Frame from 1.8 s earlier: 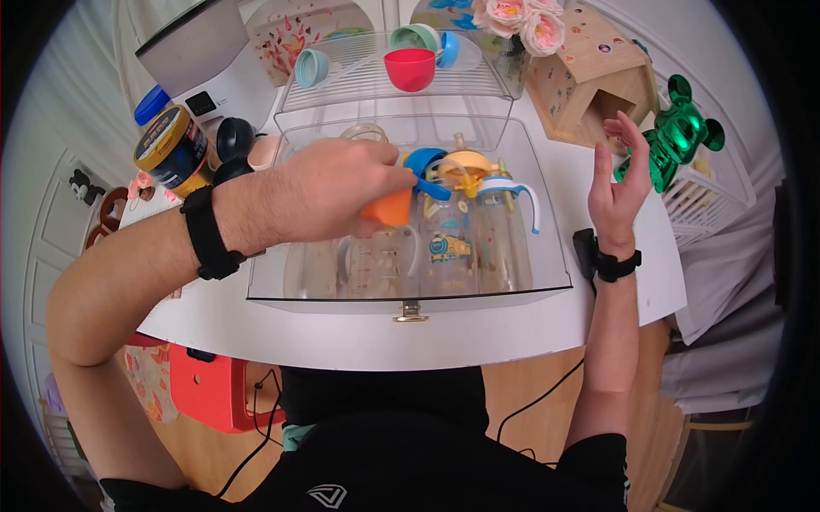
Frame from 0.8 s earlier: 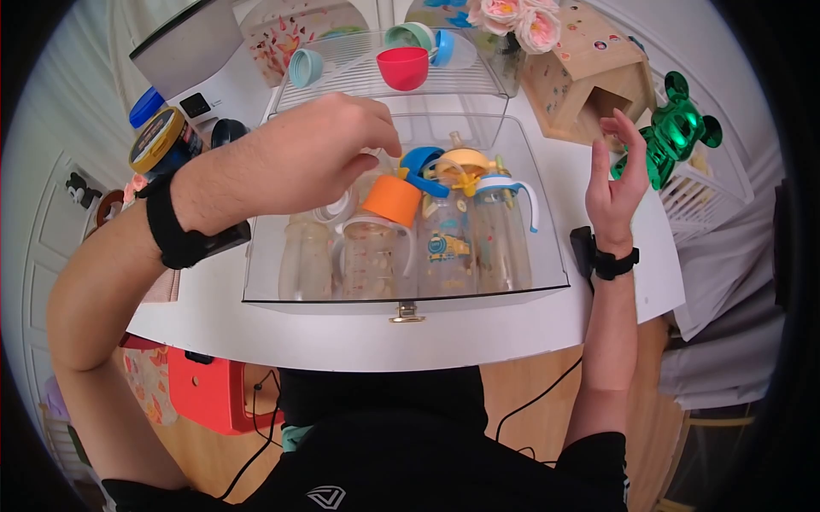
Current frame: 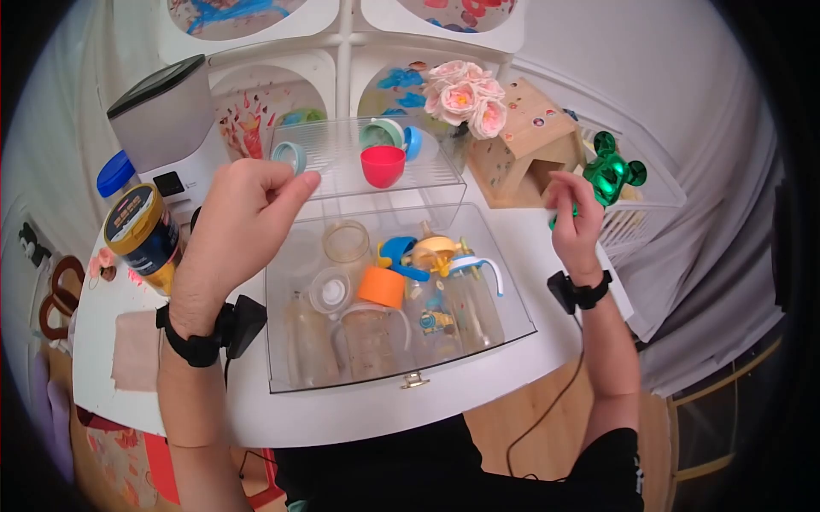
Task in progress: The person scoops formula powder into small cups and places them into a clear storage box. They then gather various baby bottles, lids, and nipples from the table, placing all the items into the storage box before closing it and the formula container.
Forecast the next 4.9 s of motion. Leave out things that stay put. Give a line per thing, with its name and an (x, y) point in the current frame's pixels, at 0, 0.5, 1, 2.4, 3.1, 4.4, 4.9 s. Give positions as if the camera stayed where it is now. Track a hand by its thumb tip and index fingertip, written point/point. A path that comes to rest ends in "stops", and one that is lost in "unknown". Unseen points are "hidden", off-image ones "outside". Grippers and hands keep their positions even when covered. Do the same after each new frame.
blue bottle collar ring: (411, 142) hidden hidden (301, 154) (288, 149) (237, 124) (248, 126)
clear bottle cap: (427, 146) hidden hidden hidden hidden (292, 247) (293, 256)
left hand: (301, 183)/(277, 203) (246, 192)/(260, 170) (247, 183)/(254, 166) (297, 188)/(284, 137) (285, 184)/(267, 132) (238, 145)/(222, 115) (249, 151)/(232, 116)
right hand: (561, 194)/(551, 176) (399, 183)/(384, 161) (386, 170)/(389, 154) (291, 188)/(300, 141) (278, 180)/(280, 140) (291, 260)/(290, 199) (341, 165)/(368, 120)

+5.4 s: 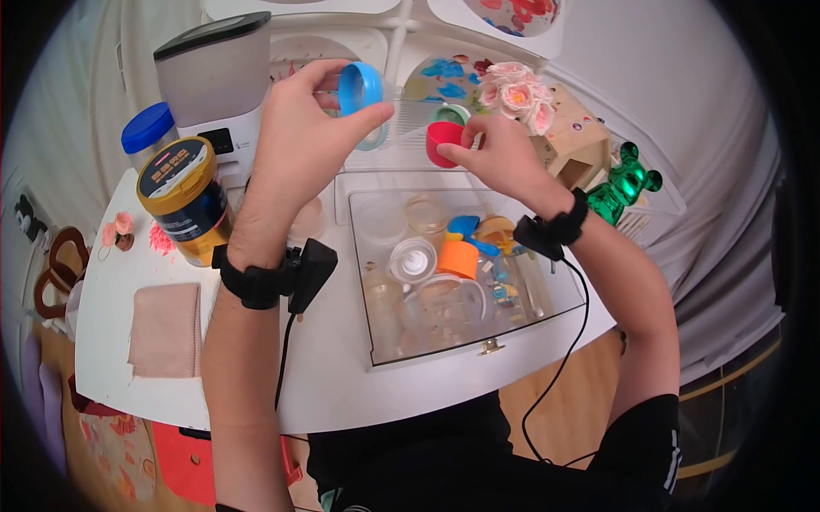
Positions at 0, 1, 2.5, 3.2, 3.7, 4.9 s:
blue bottle collar ring: (359, 90) (392, 179) (437, 204) (393, 205) (390, 212) (386, 208)
red bottle cap: (445, 143) (389, 218) stops
left hand: (387, 110)/(352, 73) (387, 207)/(400, 157) (441, 227)/(425, 189) (396, 226)/(394, 171) (390, 239)/(384, 197) (382, 233)/(373, 201)
right hand: (440, 156)/(469, 156) (575, 170)/(580, 172) (576, 203)/(577, 208) stops

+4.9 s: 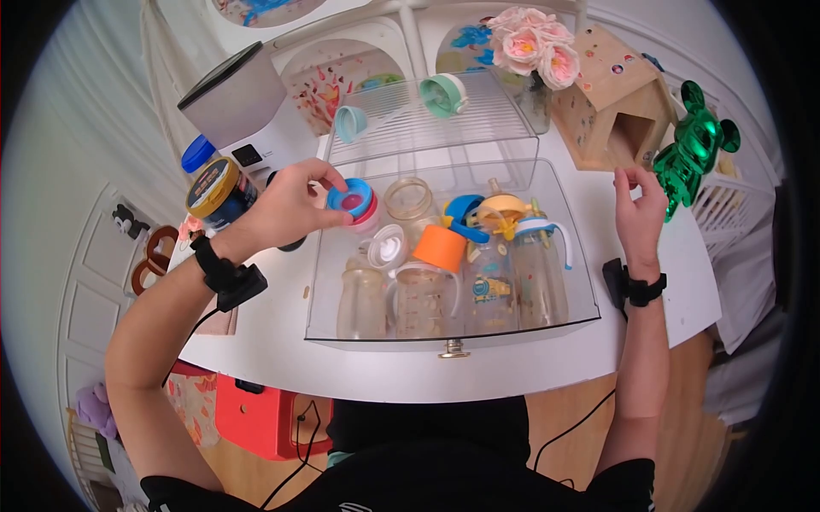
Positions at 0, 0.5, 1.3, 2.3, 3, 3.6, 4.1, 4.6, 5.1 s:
blue bottle collar ring: (350, 197) (402, 186) (409, 186) (322, 197) (345, 199) (352, 202) (354, 193) stops
pale teal collar with nipple: (350, 123) (350, 123) (350, 123) (350, 123) (350, 123) (350, 123) (351, 121) (355, 126) (402, 192)
left hand: (344, 222)/(338, 192) (393, 205)/(389, 171) (400, 217)/(390, 182) (322, 224)/(337, 172) (353, 213)/(346, 183) (356, 224)/(351, 187) (357, 117)/(339, 104) (363, 147)/(359, 104) (401, 216)/(409, 165)

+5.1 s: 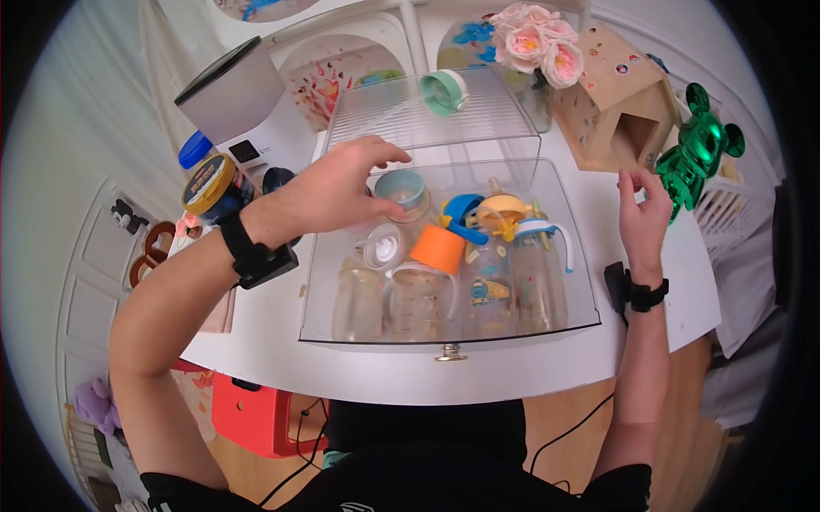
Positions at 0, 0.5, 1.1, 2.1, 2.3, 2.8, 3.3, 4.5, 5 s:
pale teal collar with nipple: (400, 191) (401, 189) (398, 184) (463, 188) (458, 187) (456, 198) stops
left hand: (399, 216)/(408, 163) (396, 214)/(409, 170) (389, 205)/(402, 160) (453, 210)/(467, 167) (443, 202)/(456, 167) (436, 198)/(442, 182) (425, 204)/(432, 185) (427, 204)/(429, 182) (443, 187)/(428, 179)

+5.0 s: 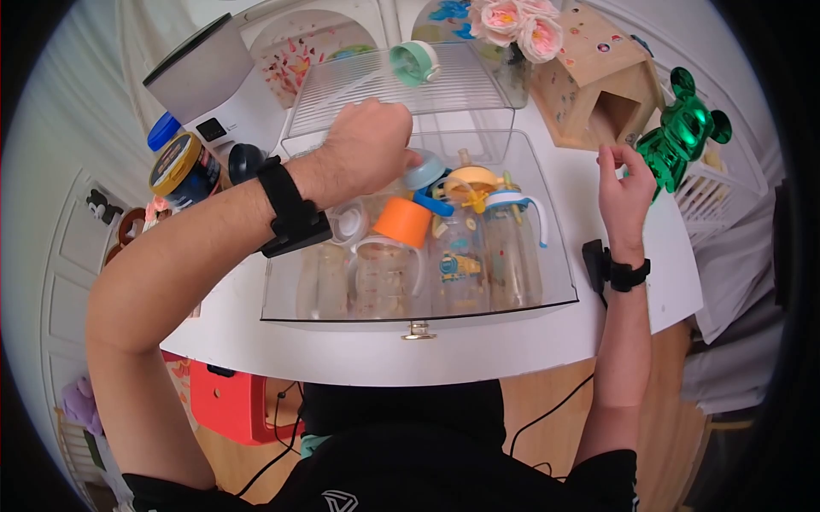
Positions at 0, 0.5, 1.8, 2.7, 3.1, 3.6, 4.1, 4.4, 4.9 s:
white and green domed lid with straw: (414, 63) (414, 63) (403, 11) (248, 179) (239, 227) (265, 256) (321, 257) (303, 285) (340, 280)
left hand: (409, 158)/(394, 150) (416, 177)/(401, 155) (418, 37)/outside (268, 225)/(277, 136) (259, 274)/(251, 193) (276, 296)/(290, 232) (302, 288)/(346, 236) (282, 317)/(338, 274) (332, 318)/(368, 271)

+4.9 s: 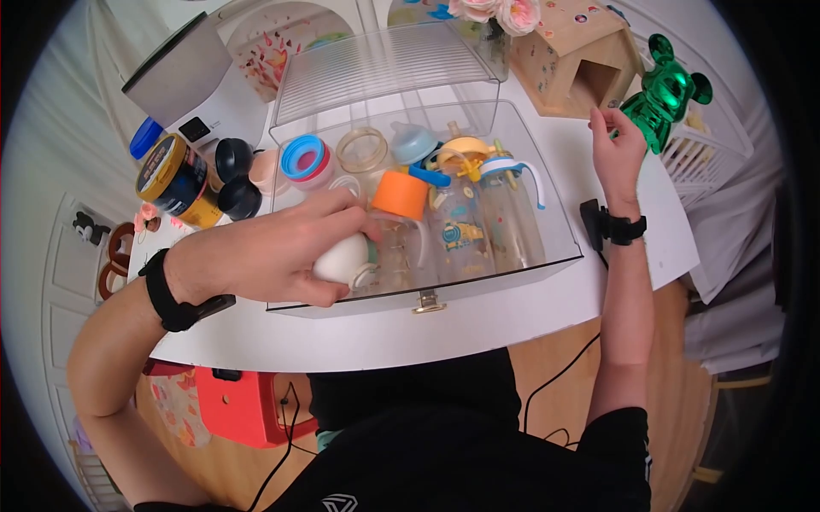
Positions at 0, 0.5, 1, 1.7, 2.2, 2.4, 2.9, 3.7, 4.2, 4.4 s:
white and green domed lid with straw: (345, 259) (347, 259) (349, 264) (337, 265) (346, 262) (338, 251) (349, 262) (330, 253) (329, 255) (323, 255)
left hand: (341, 298)/(373, 246) (350, 289)/(373, 235) (334, 274)/(344, 237) (325, 289)/(345, 238) (329, 293)/(351, 234) (327, 287)/(344, 220) (326, 294)/(348, 242) (329, 269)/(324, 231) (314, 250)/(323, 211) (275, 241)/(290, 201)

